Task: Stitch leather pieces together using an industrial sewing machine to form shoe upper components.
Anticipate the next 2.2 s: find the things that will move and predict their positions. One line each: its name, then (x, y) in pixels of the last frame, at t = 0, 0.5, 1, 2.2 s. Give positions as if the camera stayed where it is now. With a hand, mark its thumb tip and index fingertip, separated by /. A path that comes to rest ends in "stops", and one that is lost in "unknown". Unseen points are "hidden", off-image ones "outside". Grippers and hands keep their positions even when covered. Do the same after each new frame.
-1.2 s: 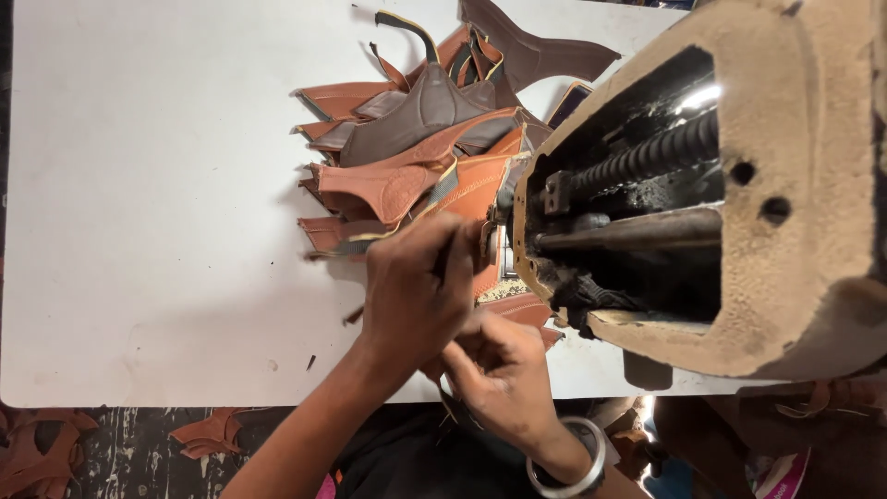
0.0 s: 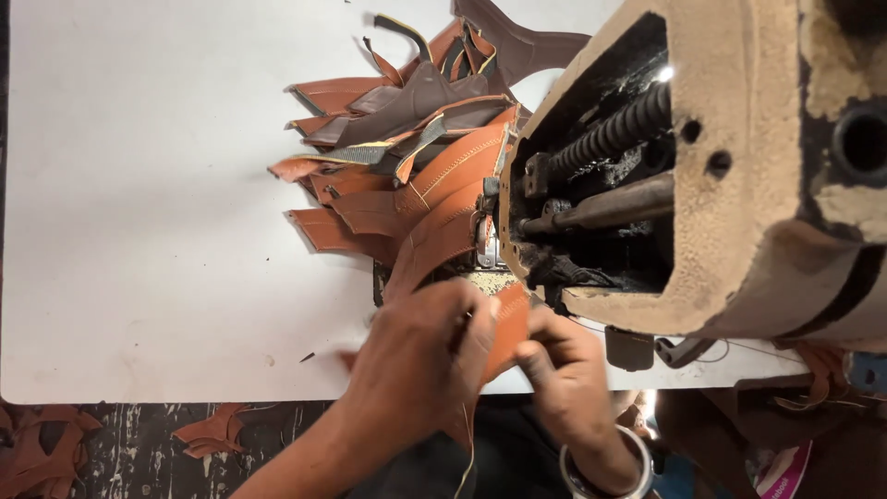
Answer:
tan leather shoe upper piece: (496, 335) (467, 304) (468, 289) (429, 243)
tan leather shoe upper piece: hidden (504, 332) (504, 332) (523, 349)
left hand: (491, 312)/(473, 326) (460, 267)/(440, 285) (459, 253)/(452, 256) (519, 351)/(512, 325)
right hand: (518, 350)/(513, 341) (434, 376)/(431, 386) (428, 360)/(417, 370) (549, 373)/(563, 355)

